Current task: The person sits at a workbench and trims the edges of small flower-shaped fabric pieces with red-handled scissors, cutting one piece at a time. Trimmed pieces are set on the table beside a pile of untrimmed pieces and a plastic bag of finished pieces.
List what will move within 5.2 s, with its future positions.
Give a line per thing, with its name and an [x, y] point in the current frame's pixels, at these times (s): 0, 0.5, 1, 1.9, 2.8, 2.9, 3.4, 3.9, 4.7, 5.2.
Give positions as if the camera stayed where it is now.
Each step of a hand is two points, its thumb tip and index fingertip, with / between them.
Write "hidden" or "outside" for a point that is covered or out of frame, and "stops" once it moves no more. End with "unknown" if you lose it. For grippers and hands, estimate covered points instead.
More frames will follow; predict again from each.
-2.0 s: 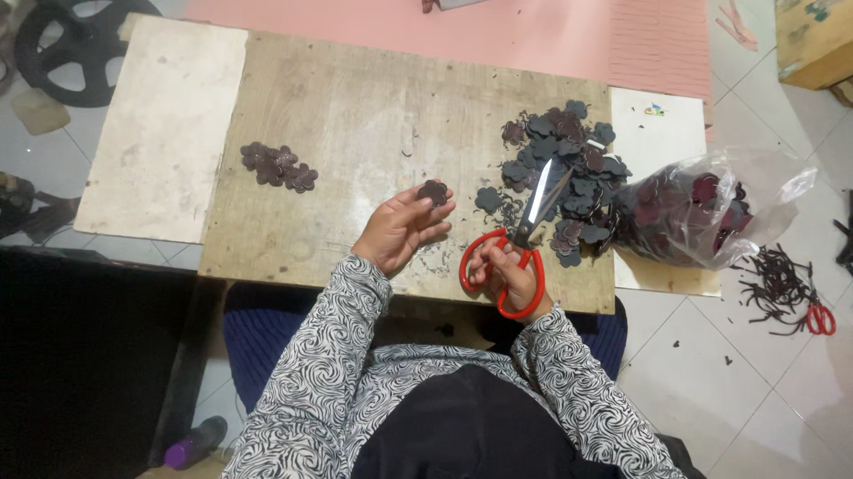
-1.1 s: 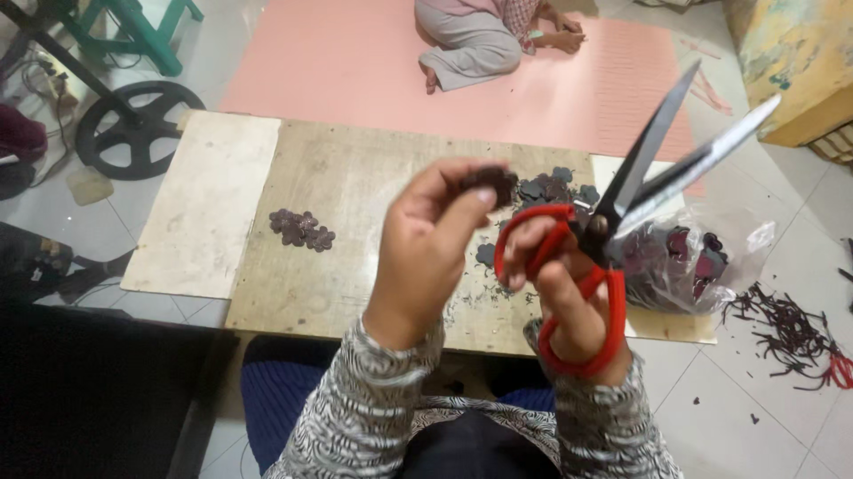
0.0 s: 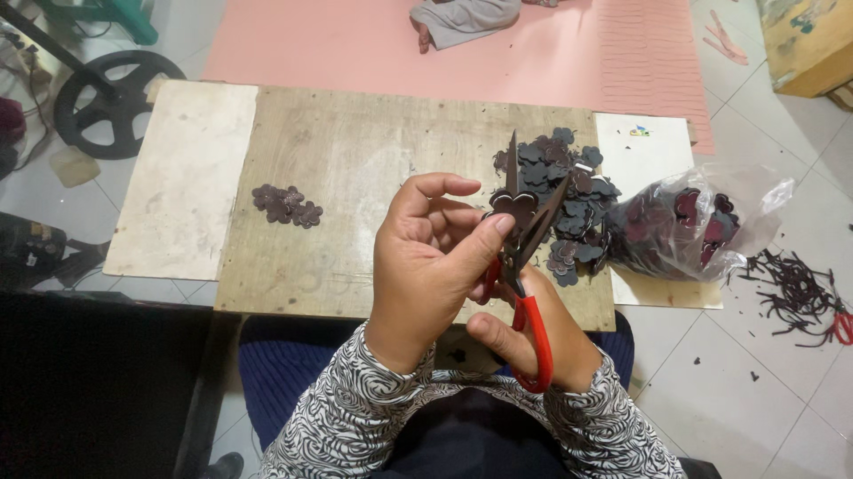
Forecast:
dark maroon flower-shaped fabric piece: [513, 209] [514, 209] [501, 202] [498, 206] [502, 216] [507, 218] [505, 229] [503, 232] [493, 227] [478, 211]
left hand: [500, 222]/[474, 186] [499, 224]/[472, 198] [490, 216]/[462, 193] [488, 216]/[477, 199] [492, 218]/[497, 214] [496, 221]/[496, 221] [502, 232]/[498, 227] [502, 233]/[492, 239] [490, 229]/[484, 227] [476, 219]/[483, 208]
right hand: [476, 326]/[470, 273] [477, 321]/[468, 266] [499, 305]/[469, 270] [492, 306]/[463, 269] [515, 310]/[465, 272] [517, 308]/[467, 273] [520, 307]/[472, 284] [522, 308]/[475, 285] [512, 298]/[483, 292] [518, 296]/[476, 272]

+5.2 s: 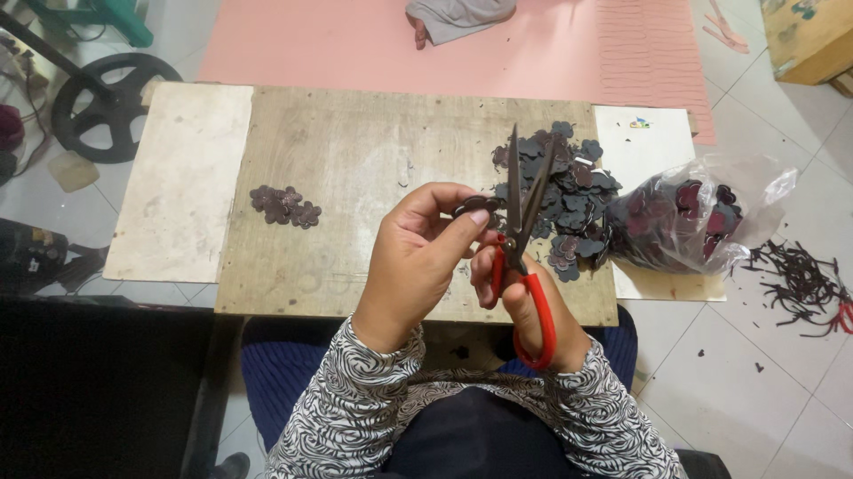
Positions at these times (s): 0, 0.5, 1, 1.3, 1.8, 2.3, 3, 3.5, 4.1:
red-handled scissors: [513, 253] [497, 263] [498, 264] [498, 265] [498, 265] [498, 266] [600, 243] [532, 252] [502, 267]
dark maroon flower-shaped fabric piece: [477, 206] [477, 207] [478, 209] [478, 210] [475, 211] [471, 216] [505, 234] [490, 219] [486, 217]
left hand: [475, 215]/[482, 203] [471, 220]/[455, 179] [474, 221]/[455, 185] [475, 221]/[456, 188] [473, 223]/[454, 190] [472, 226]/[455, 195] [499, 240]/[495, 216] [484, 221]/[496, 206] [480, 221]/[459, 186]
right hand: [519, 294]/[476, 269] [493, 313]/[465, 268] [496, 312]/[470, 281] [496, 313]/[474, 286] [497, 312]/[480, 295] [500, 315]/[482, 295] [520, 258]/[534, 242] [487, 286]/[487, 266] [473, 309]/[468, 263]

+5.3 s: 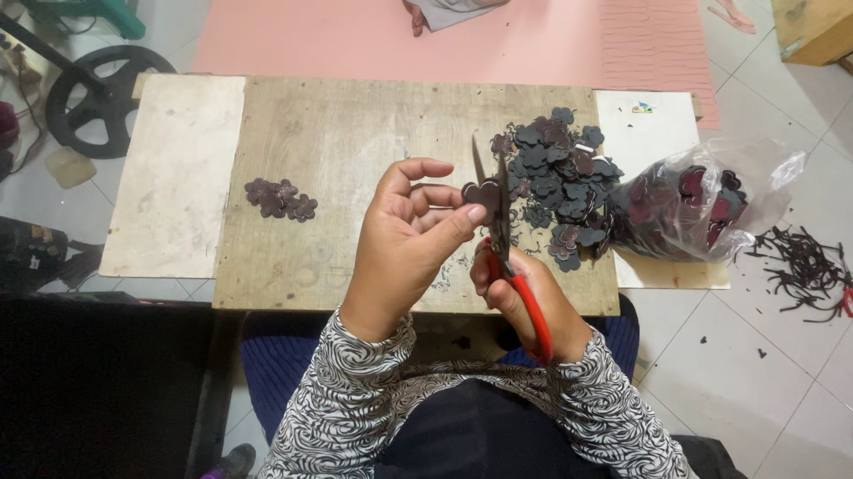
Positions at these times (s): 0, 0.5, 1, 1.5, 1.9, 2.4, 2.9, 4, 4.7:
dark maroon flower-shaped fabric piece: [481, 198] [484, 204] [483, 205] [481, 207] [488, 209] [497, 211] [494, 216] [498, 223] [502, 224]
left hand: [471, 212]/[449, 171] [470, 215]/[447, 169] [472, 217]/[445, 172] [469, 218]/[443, 173] [478, 221]/[462, 188] [489, 223]/[483, 209] [486, 223]/[487, 213] [496, 223]/[493, 225] [497, 225]/[492, 224]
right hand: [496, 290]/[480, 282] [496, 299]/[472, 276] [496, 301]/[474, 278] [494, 299]/[483, 286] [496, 306]/[474, 275] [508, 306]/[466, 267] [512, 307]/[466, 266] [507, 303]/[468, 269] [505, 300]/[469, 270]

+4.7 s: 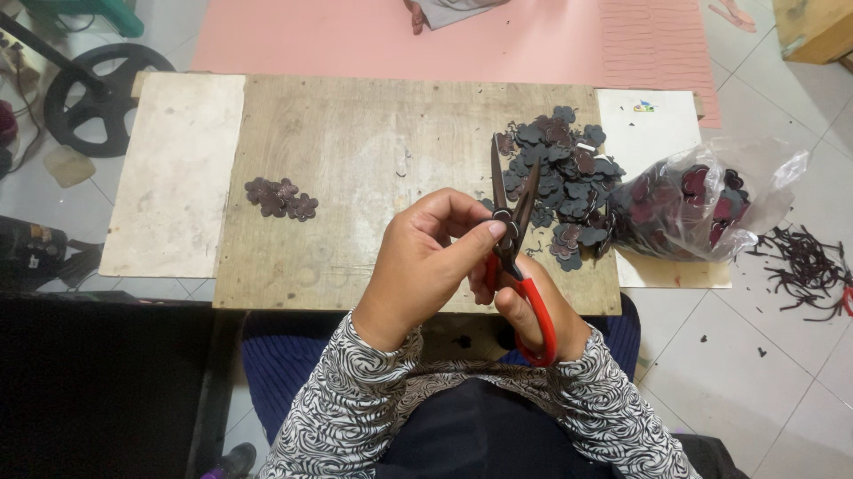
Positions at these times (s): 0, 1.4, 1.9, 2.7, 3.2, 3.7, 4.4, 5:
red-handled scissors: [508, 257] [508, 259] [511, 266] [511, 263] [512, 259] [508, 261] [509, 259] [598, 230]
right hand: [505, 301]/[469, 270] [505, 306]/[471, 280] [510, 320]/[468, 271] [506, 310]/[475, 278] [505, 302]/[479, 276] [499, 307]/[470, 274] [511, 301]/[471, 269] [525, 235]/[532, 223]

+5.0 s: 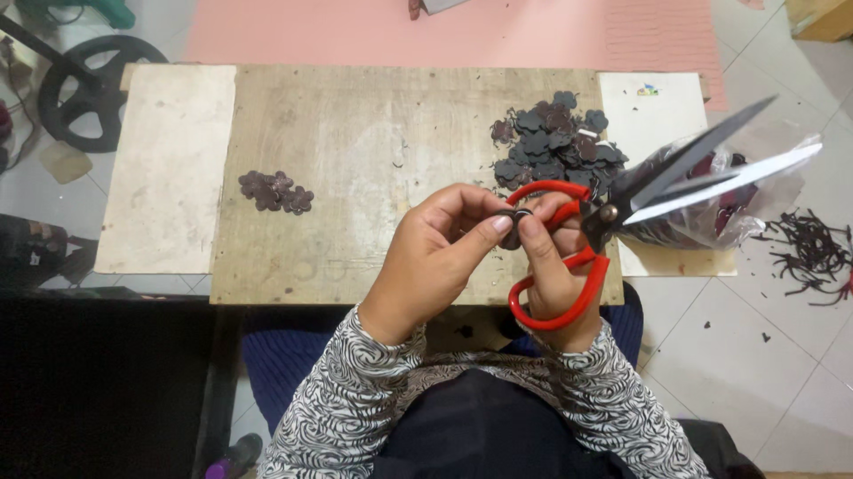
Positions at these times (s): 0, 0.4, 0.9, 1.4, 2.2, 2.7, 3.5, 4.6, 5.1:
red-handled scissors: [604, 217] [615, 197] [564, 242] [512, 273] [502, 275] [506, 287] [506, 279] [516, 267] [521, 260]
dark maroon flower-shaped fabric piece: [513, 226] [525, 232] [528, 232] [487, 218] [481, 233] [487, 245] [487, 240] [511, 241] [520, 236]
left hand: [503, 220]/[507, 214] [517, 227]/[527, 217] [518, 221]/[516, 208] [476, 217]/[473, 197] [474, 230]/[468, 204] [481, 240]/[458, 192] [485, 241]/[460, 205] [503, 237]/[501, 236] [510, 233]/[505, 229]
right hand: [527, 223]/[534, 211] [548, 212]/[542, 209] [531, 271]/[530, 250] [491, 323]/[474, 266] [484, 324]/[470, 272] [484, 332]/[476, 294] [486, 318]/[479, 287] [508, 303]/[486, 284] [510, 294]/[491, 285]

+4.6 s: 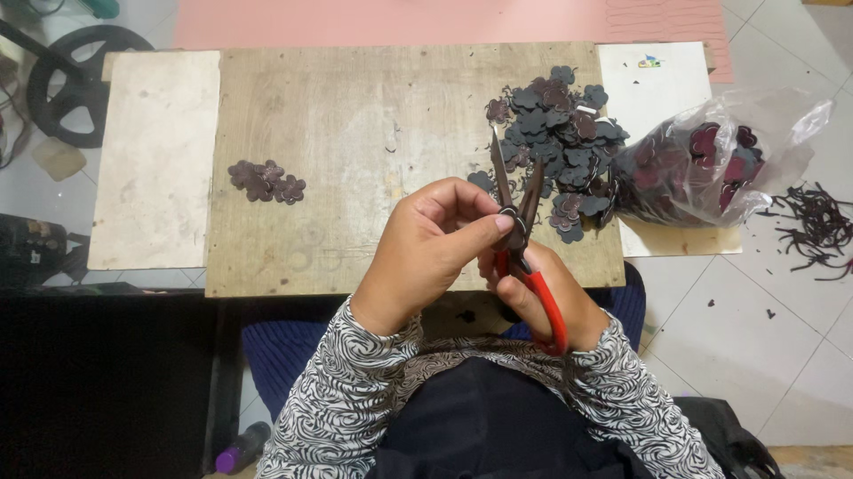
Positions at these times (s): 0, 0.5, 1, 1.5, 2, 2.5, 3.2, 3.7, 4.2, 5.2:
red-handled scissors: [516, 250] [520, 243] [517, 243] [512, 245] [507, 245] [506, 246] [505, 243] [564, 207] [562, 205] [510, 215]
dark maroon flower-shaped fabric piece: [509, 224] [519, 218] [511, 217] [502, 216] [497, 217] [494, 220] [483, 221] [504, 227] [487, 198] [428, 201]
left hand: [501, 220]/[499, 218] [509, 215]/[503, 211] [502, 212]/[497, 207] [493, 208]/[490, 205] [490, 211]/[487, 205] [487, 210]/[484, 206] [477, 211]/[477, 206] [494, 218]/[490, 215] [478, 199]/[479, 190] [424, 182]/[415, 182]
right hand: [507, 288]/[485, 268] [510, 278]/[490, 270] [517, 281]/[492, 274] [510, 288]/[487, 273] [507, 282]/[486, 279] [504, 282]/[492, 284] [500, 282]/[496, 281] [514, 237]/[506, 229] [520, 226]/[510, 228] [488, 237]/[480, 243]

